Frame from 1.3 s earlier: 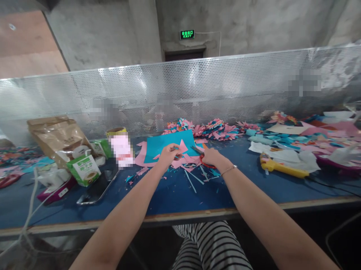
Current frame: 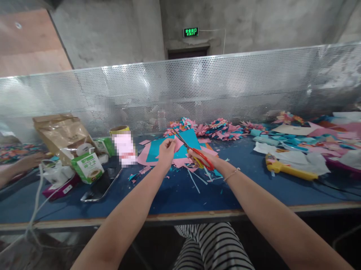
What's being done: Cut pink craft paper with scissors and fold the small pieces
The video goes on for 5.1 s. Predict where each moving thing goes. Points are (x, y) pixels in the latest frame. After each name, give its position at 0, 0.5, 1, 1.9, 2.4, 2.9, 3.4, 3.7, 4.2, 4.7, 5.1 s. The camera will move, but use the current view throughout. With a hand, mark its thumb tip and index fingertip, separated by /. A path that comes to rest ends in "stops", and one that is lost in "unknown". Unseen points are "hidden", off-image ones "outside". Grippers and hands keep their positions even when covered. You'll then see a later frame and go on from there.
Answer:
small pink paper piece: (178, 144) (178, 143) (178, 143) (180, 144) (181, 144) (184, 146) (187, 148) (185, 147) (188, 145) (185, 147) (183, 147)
scissors with red and yellow handles: (193, 152) (193, 152) (192, 152) (195, 152) (198, 151) (209, 160) (218, 160) stops
left hand: (176, 141)/(176, 146) (177, 140)/(176, 146) (176, 141)/(175, 146) (180, 142)/(179, 146) (179, 141)/(179, 143) (182, 143)/(182, 147) (186, 145)/(183, 148) (184, 144)/(183, 147) (187, 150)/(185, 149) (187, 146)/(185, 146) (185, 149)/(184, 147)
right hand: (188, 154)/(189, 157) (187, 152)/(187, 157) (187, 152)/(190, 158) (186, 152)/(191, 156) (191, 151)/(197, 154) (195, 147)/(196, 150) (191, 146)/(188, 146) (190, 146)/(188, 150) (190, 147)/(190, 150) (187, 150)/(190, 152) (191, 147)/(190, 147)

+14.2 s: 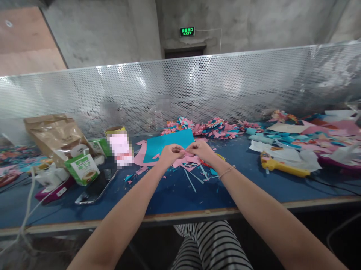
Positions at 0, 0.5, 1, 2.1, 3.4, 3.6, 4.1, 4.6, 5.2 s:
left hand: (186, 153)/(184, 151) (184, 150)/(183, 151) (184, 150)/(182, 150) (182, 151)/(181, 154) (185, 148)/(184, 150) (184, 150)/(184, 147) (180, 146)/(183, 147) (186, 146)/(185, 145) (184, 145)/(184, 141)
right hand: (186, 150)/(187, 153) (186, 150)/(186, 153) (187, 148)/(190, 153) (187, 149)/(187, 151) (184, 150)/(188, 153) (187, 148)/(191, 149) (190, 147)/(187, 146) (189, 145)/(187, 144) (188, 144)/(185, 144)

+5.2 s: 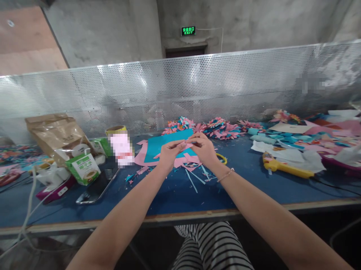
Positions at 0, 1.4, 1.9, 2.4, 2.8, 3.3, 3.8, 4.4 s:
right hand: (189, 144)/(186, 144) (190, 145)/(186, 144) (191, 146)/(192, 138) (190, 146)/(190, 138) (188, 144)/(189, 141) (188, 144)/(188, 142) (188, 144)/(188, 142) (188, 144)/(191, 141)

